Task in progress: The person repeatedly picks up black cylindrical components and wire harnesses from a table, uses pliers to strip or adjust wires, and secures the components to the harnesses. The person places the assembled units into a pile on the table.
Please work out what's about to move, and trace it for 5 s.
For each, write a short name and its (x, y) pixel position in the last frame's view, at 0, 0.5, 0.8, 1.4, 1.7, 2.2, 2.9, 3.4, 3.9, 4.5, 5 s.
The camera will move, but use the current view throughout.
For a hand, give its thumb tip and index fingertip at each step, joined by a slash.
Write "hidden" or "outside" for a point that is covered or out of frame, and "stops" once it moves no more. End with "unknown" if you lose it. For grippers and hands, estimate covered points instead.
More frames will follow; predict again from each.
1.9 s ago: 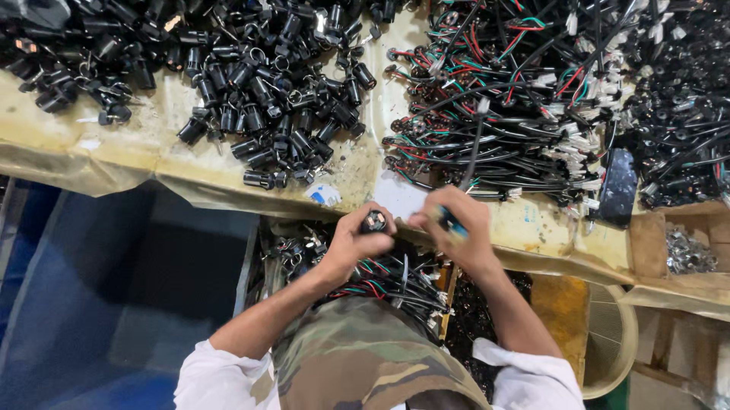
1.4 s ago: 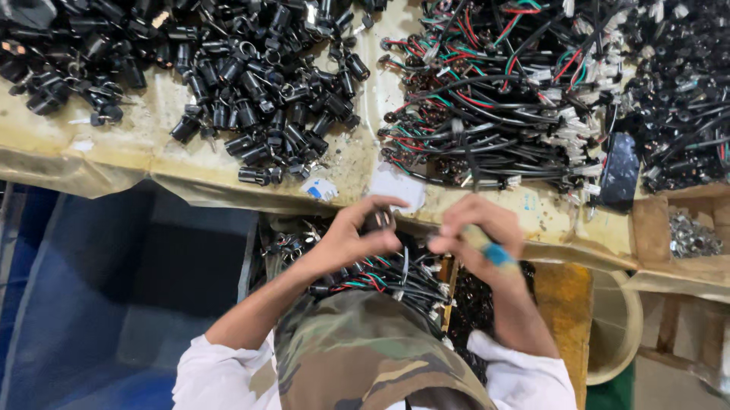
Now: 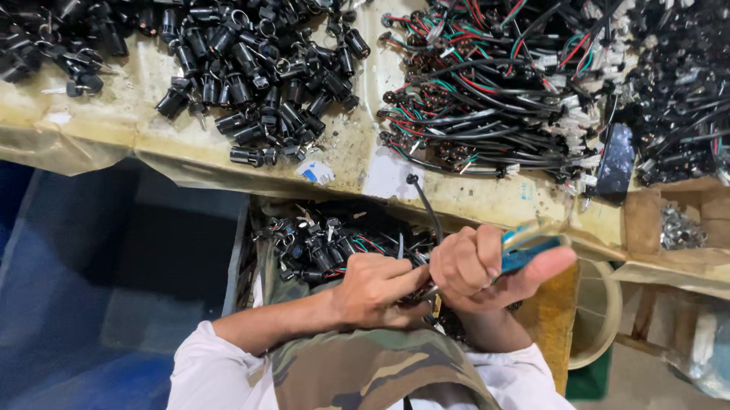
blue and yellow pliers: (525, 248) (518, 187) (388, 116) (563, 125) (382, 178) (418, 167) (414, 227) (501, 252) (399, 106) (501, 165) (391, 170)
black lock cylinder: (408, 294) (377, 288) hidden hidden hidden hidden hidden hidden hidden hidden hidden
black wire harness: (431, 214) (422, 251) (392, 277) hidden hidden hidden hidden hidden hidden hidden hidden
black lock cylinder: hidden hidden hidden (354, 97) (353, 164) (360, 187) (374, 232) (407, 264) hidden hidden hidden
black wire harness: hidden hidden hidden (469, 68) (438, 121) (447, 110) (418, 172) (423, 190) (382, 264) hidden hidden
black lock cylinder: hidden hidden hidden hidden hidden hidden hidden hidden hidden (338, 114) (353, 192)
black wire harness: hidden hidden hidden hidden hidden hidden hidden hidden hidden (488, 152) (474, 136)
left hand: (427, 299)/(428, 274) (389, 304)/(407, 285) (345, 285)/(375, 263) (363, 118)/(353, 92) (368, 178)/(361, 143) (377, 204)/(386, 181) (394, 253)/(389, 236) (420, 277)/(410, 262) (353, 262)/(367, 236) (345, 128)/(333, 101) (345, 186)/(371, 161)
right hand: (571, 259)/(495, 272) (510, 169)/(492, 188) (395, 124)/(400, 114) (487, 128)/(496, 113) (388, 187)/(388, 170) (419, 172)/(425, 157) (387, 224)/(406, 205) (510, 251)/(467, 258) (408, 115)/(415, 110) (472, 151)/(469, 169) (395, 182)/(392, 159)

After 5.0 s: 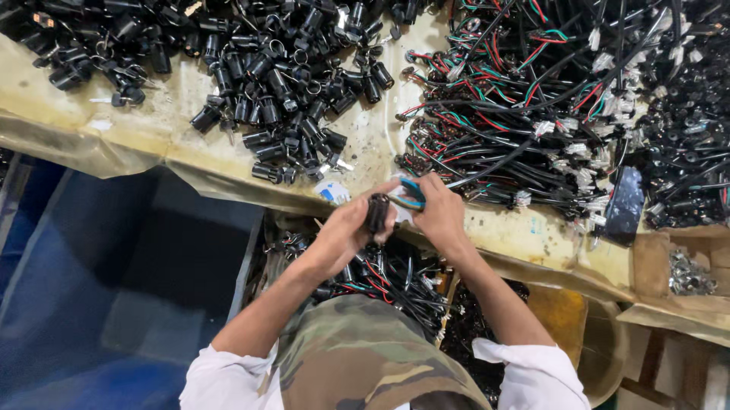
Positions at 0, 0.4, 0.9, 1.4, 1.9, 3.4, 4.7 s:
blue and yellow pliers: (409, 195) (480, 258) (516, 276) (457, 140) (648, 197) (494, 288) (408, 206)
black lock cylinder: (378, 213) (398, 249) (412, 293) (363, 300) hidden hidden hidden
black wire harness: (493, 169) (471, 183) (431, 215) (409, 307) hidden hidden hidden
black lock cylinder: hidden hidden hidden (345, 136) (330, 117) (402, 279) hidden
black wire harness: hidden hidden hidden hidden (644, 162) (417, 215) hidden
left hand: (371, 208)/(396, 185) (410, 272)/(414, 252) (420, 301)/(412, 285) (374, 318)/(388, 304) (342, 143)/(343, 126) (416, 286)/(417, 272) (333, 151)/(332, 124)
right hand: (413, 206)/(412, 184) (435, 263)/(437, 238) (524, 304)/(478, 285) (436, 157)/(449, 156) (597, 163)/(594, 152) (442, 283)/(448, 268) (403, 212)/(409, 195)

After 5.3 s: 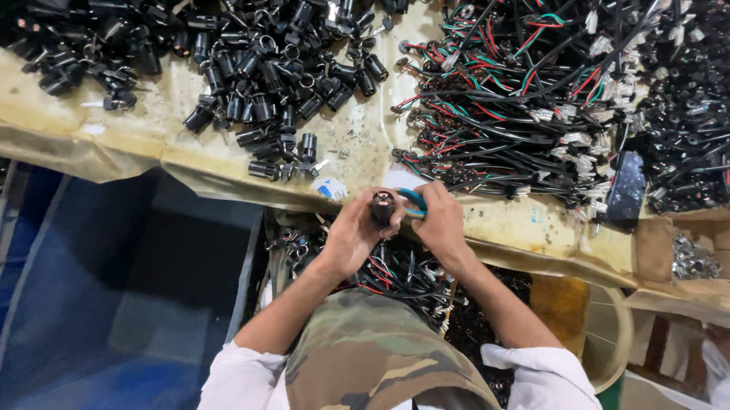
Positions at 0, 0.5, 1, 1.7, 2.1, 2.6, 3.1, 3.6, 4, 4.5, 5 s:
blue and yellow pliers: (412, 203) (439, 225) (442, 252) (511, 274) (532, 197) (445, 155) (400, 187) (517, 192) (426, 245) (509, 266) (428, 163)
black lock cylinder: (382, 207) (379, 206) (399, 253) (418, 295) (359, 299) hidden hidden hidden hidden hidden hidden
black wire harness: (470, 182) (488, 186) (453, 173) (449, 221) (424, 308) hidden hidden hidden hidden hidden hidden
black lock cylinder: (308, 146) (308, 146) (308, 146) (308, 146) (308, 146) (304, 149) (354, 169) (365, 194) (393, 264) (416, 291) hidden
black wire harness: hidden hidden hidden hidden hidden (487, 141) (467, 152) (501, 141) (386, 189) (420, 217) (397, 278)
left hand: (364, 189)/(395, 201) (385, 211)/(396, 198) (414, 273)/(417, 258) (433, 309)/(422, 290) (384, 317)/(398, 308) (329, 158)/(309, 143) (348, 172)/(368, 155) (366, 189)/(377, 186) (403, 280)/(402, 265) (434, 306)/(418, 289) (366, 287)/(386, 265)
right hand: (416, 216)/(417, 195) (413, 226)/(425, 219) (427, 262)/(432, 245) (537, 292)/(483, 290) (481, 206)/(476, 211) (413, 160)/(425, 150) (405, 203)/(410, 178) (455, 180)/(467, 177) (398, 267)/(405, 244) (528, 286)/(476, 287) (431, 158)/(429, 147)

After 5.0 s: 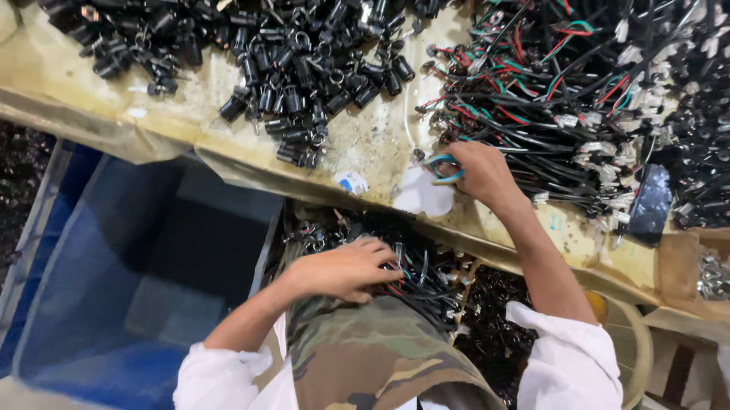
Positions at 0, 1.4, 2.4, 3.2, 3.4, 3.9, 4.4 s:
blue and yellow pliers: (445, 169) (498, 220) (533, 276) (458, 158) (453, 161) (519, 161) (474, 203)
black lock cylinder: hidden (408, 223) (424, 299) (390, 259) hidden hidden hidden
black wire harness: hidden (493, 173) (455, 221) (414, 273) hidden hidden hidden
handful of black lock cylinders: hidden hidden hidden outside outside outside (406, 95)
left hand: (377, 286)/(397, 266) (421, 239)/(436, 214) (439, 315)/(430, 298) (369, 288)/(399, 268) (398, 75)/(406, 27) (384, 16)/outside (417, 100)/(436, 85)
right hand: (448, 163)/(447, 152) (454, 214)/(468, 202) (547, 289)/(496, 299) (464, 160)/(472, 152) (459, 164)/(467, 150) (502, 152)/(506, 153) (450, 196)/(468, 186)

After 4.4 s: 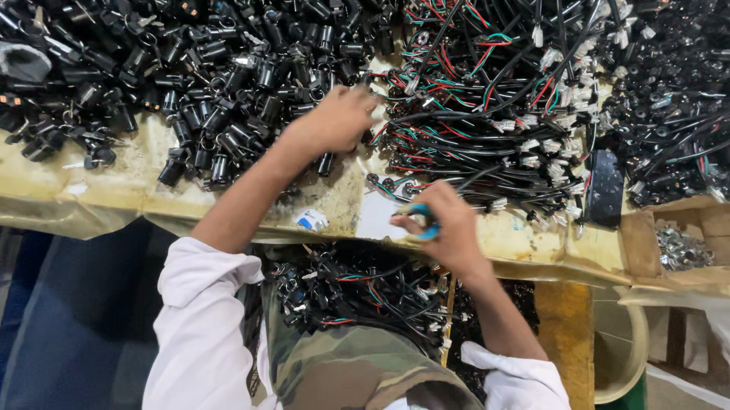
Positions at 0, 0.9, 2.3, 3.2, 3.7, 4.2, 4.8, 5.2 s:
blue and yellow pliers: (421, 221) (418, 234) (392, 260) (389, 235) (385, 234) (399, 278) (475, 326) (386, 193)
handful of black lock cylinders: (336, 131) (277, 153) stops
black lock cylinder: hidden (348, 218) (360, 274) (347, 265) (347, 259) (367, 297) (393, 327) hidden
black wire harness: (473, 179) (448, 185) (402, 203) (450, 175) (439, 171) (376, 219) (411, 251) (379, 309)
left hand: (355, 129)/(371, 113) (337, 220)/(357, 215) (377, 285)/(369, 277) (350, 263)/(360, 267) (357, 275)/(370, 256) (380, 303)/(371, 290) (412, 335)/(399, 317) (348, 336)/(368, 314)
right hand: (397, 218)/(412, 206) (387, 240)/(402, 227) (364, 276)/(379, 263) (385, 233)/(391, 221) (376, 233)/(391, 222) (366, 289)/(377, 274) (482, 341)/(442, 329) (390, 195)/(389, 184)

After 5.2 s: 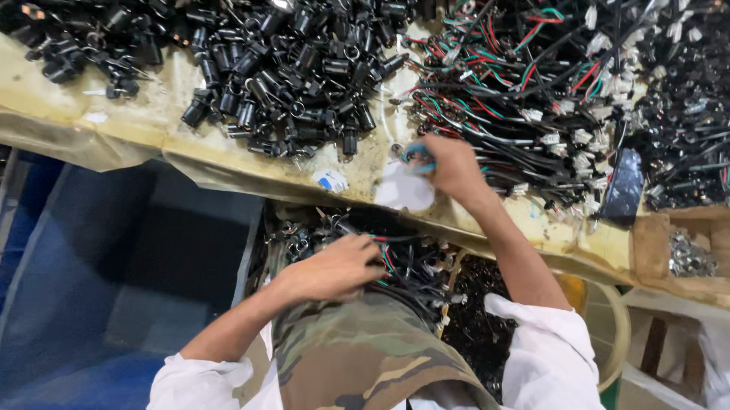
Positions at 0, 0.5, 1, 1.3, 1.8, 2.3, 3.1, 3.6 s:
blue and yellow pliers: (419, 158) (401, 193) (411, 193) (433, 238) (516, 259) (508, 251) (647, 165) (403, 188)
black lock cylinder: (349, 141) (345, 137) (381, 207) (390, 242) (417, 285) (413, 276) hidden hidden
black wire harness: hidden (470, 168) (472, 165) (429, 178) (420, 206) (416, 204) (396, 275) (396, 275)
black lock cylinder: hidden hidden hidden hidden hidden hidden (342, 92) (374, 193)
black wire harness: hidden hidden hidden hidden hidden hidden (599, 119) (463, 120)
left hand: (365, 296)/(388, 278) (356, 141)/(344, 122) (398, 224)/(397, 208) (409, 260)/(406, 243) (428, 293)/(424, 275) (430, 288)/(424, 270) (363, 113)/(355, 83) (402, 208)/(387, 177)
right hand: (422, 161)/(423, 149) (393, 200)/(399, 183) (403, 206)/(414, 188) (413, 249)/(423, 230) (544, 284)/(488, 279) (519, 244)/(480, 257) (596, 146)/(581, 156) (405, 200)/(409, 176)

